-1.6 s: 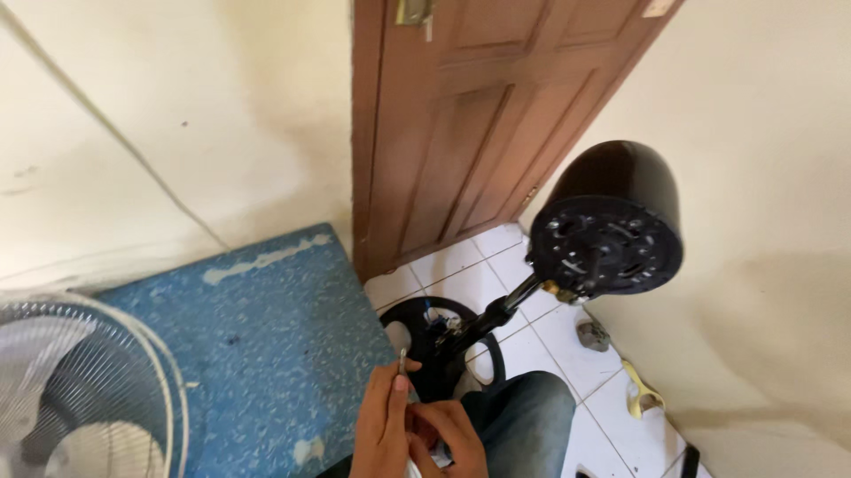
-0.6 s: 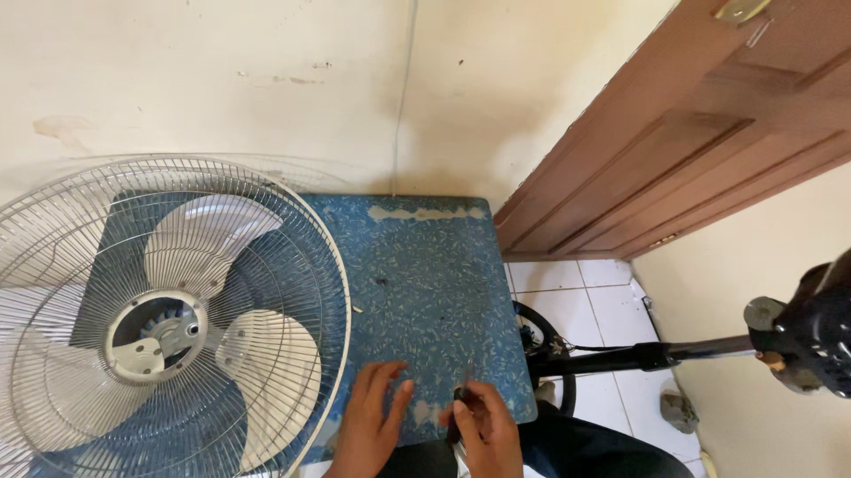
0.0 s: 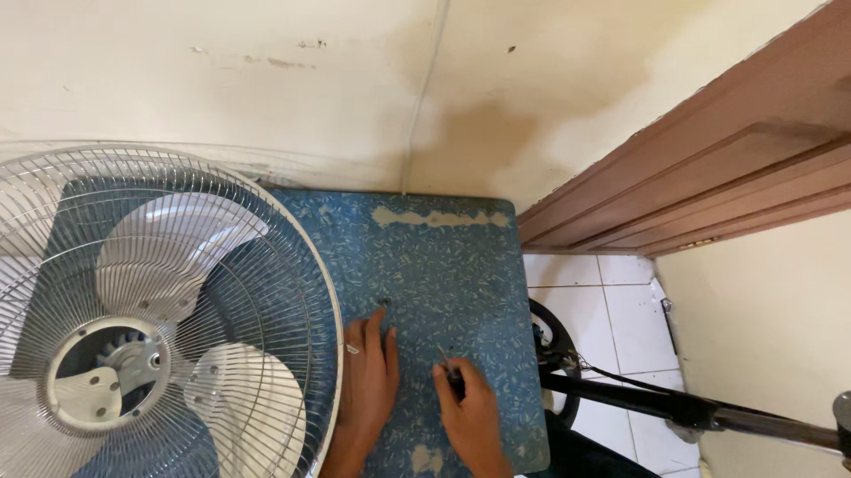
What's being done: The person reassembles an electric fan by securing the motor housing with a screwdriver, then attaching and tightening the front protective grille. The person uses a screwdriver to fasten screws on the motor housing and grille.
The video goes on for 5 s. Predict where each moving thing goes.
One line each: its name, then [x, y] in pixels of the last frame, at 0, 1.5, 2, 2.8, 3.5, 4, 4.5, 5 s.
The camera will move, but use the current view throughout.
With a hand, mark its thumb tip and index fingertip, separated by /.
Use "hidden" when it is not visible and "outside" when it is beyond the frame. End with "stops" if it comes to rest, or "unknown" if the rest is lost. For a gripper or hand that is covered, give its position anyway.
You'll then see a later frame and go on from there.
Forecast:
black-handled screwdriver: [453, 377] [496, 367] [651, 473] outside outside outside outside outside
small metal screw: [382, 304] [465, 348] [605, 431] outside outside outside outside outside
left hand: [390, 331]/[377, 310] [462, 349]/[461, 334] [639, 451]/[650, 435] outside outside outside outside outside
right hand: [436, 368]/[442, 372] [473, 353]/[464, 351] [621, 446]/[607, 432] outside outside outside outside outside

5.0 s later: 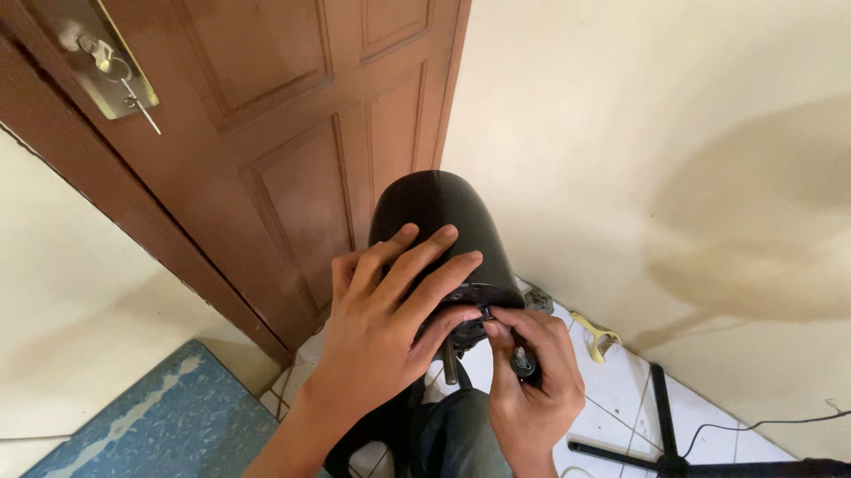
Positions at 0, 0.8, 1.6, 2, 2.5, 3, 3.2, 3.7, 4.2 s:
black-handled screwdriver: [523, 362] [526, 358] [530, 361] [524, 375] [531, 393] [527, 388] stops
left hand: [477, 311]/[473, 255] [471, 315]/[477, 260] [475, 311]/[474, 259] [478, 309]/[477, 257] [479, 312]/[479, 262] [478, 310]/[477, 261] [477, 309]/[477, 261] [455, 320]/[447, 253] [480, 321]/[501, 299]
right hand: [489, 323]/[503, 311] [492, 322]/[512, 316] [494, 322]/[514, 320] [496, 379]/[508, 348] [518, 403]/[533, 365] [514, 396]/[529, 358] [514, 395]/[527, 356] [516, 395]/[527, 349] [519, 395]/[527, 345]

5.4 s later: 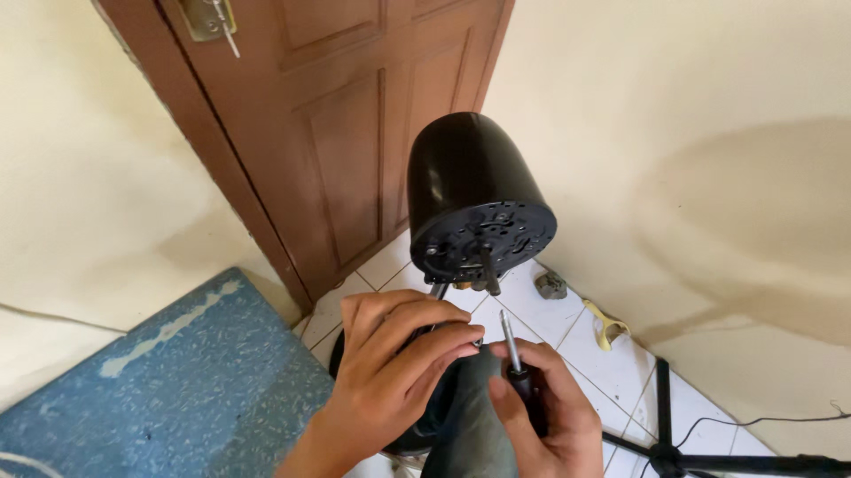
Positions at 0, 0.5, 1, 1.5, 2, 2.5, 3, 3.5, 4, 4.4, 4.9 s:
black-handled screwdriver: [519, 373] [452, 420] outside outside [207, 467] [189, 432] [169, 433] [163, 436] [153, 441] outside outside
small metal screw: [479, 341] [404, 408] [294, 477] outside hidden hidden hidden hidden hidden [166, 449] [166, 449]
left hand: [478, 350]/[471, 326] [390, 430]/[377, 411] outside outside outside outside/[99, 459] [139, 470]/[126, 444] [134, 472]/[120, 444] outside/[111, 476] outside outside
right hand: [498, 388]/[503, 354] [418, 424]/[419, 397] outside/[303, 463] outside outside/[188, 464] [176, 437]/[176, 422] [160, 435]/[155, 423] [152, 441]/[148, 432] [141, 448]/[138, 434] outside outside

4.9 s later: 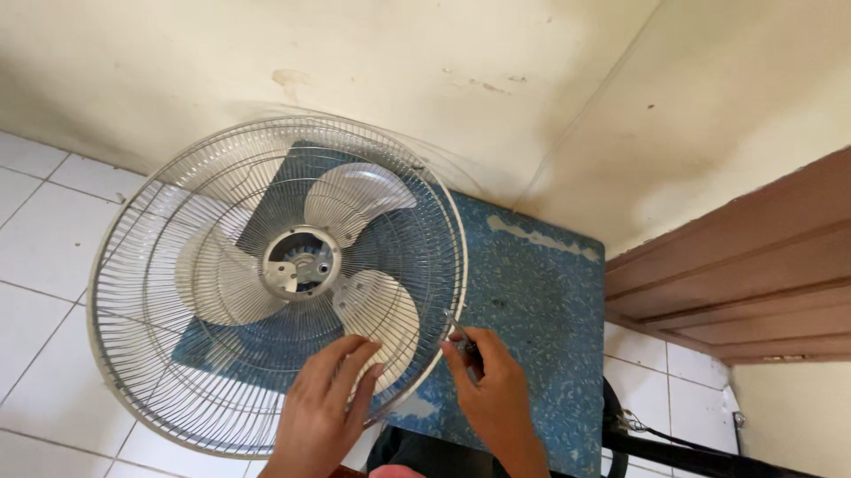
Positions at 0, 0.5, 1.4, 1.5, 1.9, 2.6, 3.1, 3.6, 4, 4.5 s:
black-handled screwdriver: [468, 349] [450, 335] [470, 308] [473, 311] [499, 337] [742, 472] outside outside outside outside
wire fan grille with open centre ring: [300, 264] [300, 264] [296, 265] [296, 268] [303, 271] [515, 277] [675, 333] [837, 425] outside outside
left hand: [375, 372]/[371, 345] [164, 357]/[136, 333] [75, 344]/[69, 305] [70, 349]/[66, 311] [47, 375]/[37, 341] [281, 313]/[262, 269] [433, 316]/[419, 263] [580, 348]/[565, 289] [710, 377]/[692, 320] outside
right hand: [446, 347]/[457, 337] [420, 339]/[443, 323] [448, 302]/[460, 287] [450, 303]/[461, 287] [477, 326]/[490, 308] [719, 453]/[739, 429] outside outside outside outside

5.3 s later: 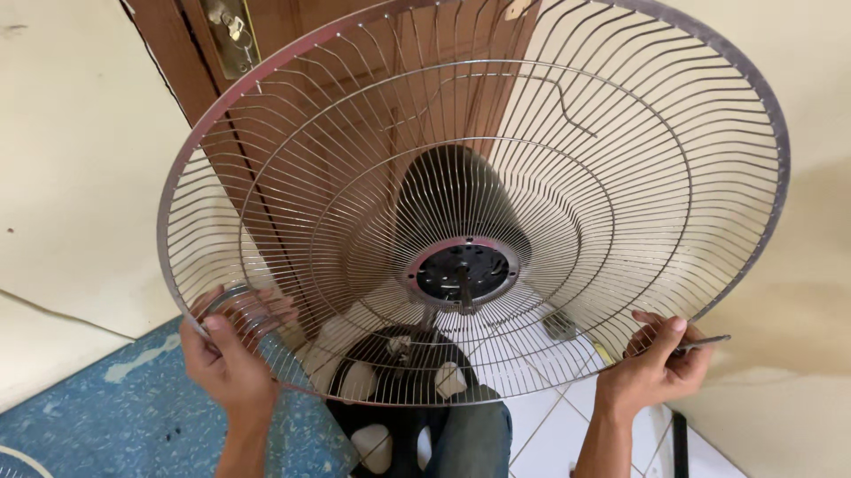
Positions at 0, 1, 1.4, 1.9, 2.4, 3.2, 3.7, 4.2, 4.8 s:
black-handled screwdriver: [687, 347] [644, 352] [643, 365] [528, 414] outside outside [196, 462] [176, 457] [183, 459]
left hand: [212, 317]/[218, 287] [226, 321]/[232, 295] [241, 321]/[234, 301] [242, 388]/[191, 368] outside outside outside/[138, 473] [157, 472]/[139, 456] [154, 473]/[137, 460]
right hand: [682, 320]/[675, 325] [636, 328]/[633, 331] [631, 340]/[655, 338] [511, 388]/[517, 365] outside/[266, 469] outside [184, 457]/[173, 448] [165, 451]/[151, 433] [173, 452]/[160, 443]

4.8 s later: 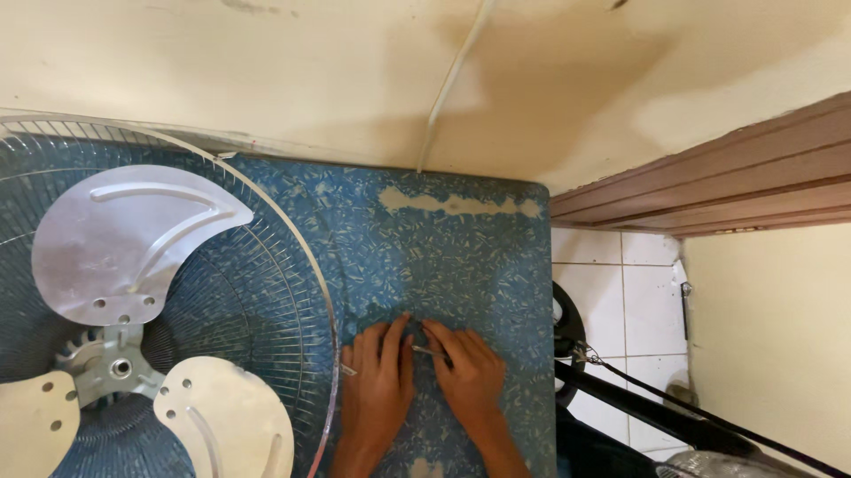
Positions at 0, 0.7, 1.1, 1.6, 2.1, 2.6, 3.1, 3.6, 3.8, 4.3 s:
black-handled screwdriver: [440, 355] outside outside outside outside outside outside outside outside outside
wire fan grille with open centre ring: [725, 465] [725, 465] [725, 465] [725, 465] [849, 446] [825, 434] [850, 448] outside [850, 432] [847, 433]
small metal screw: [415, 321] [484, 431] outside outside outside outside outside outside outside outside
left hand: [409, 344]/[401, 316] [473, 437]/[473, 422] outside outside outside outside outside outside outside outside
right hand: [430, 335]/[429, 319] [488, 444]/[500, 434] outside outside outside outside outside outside outside outside

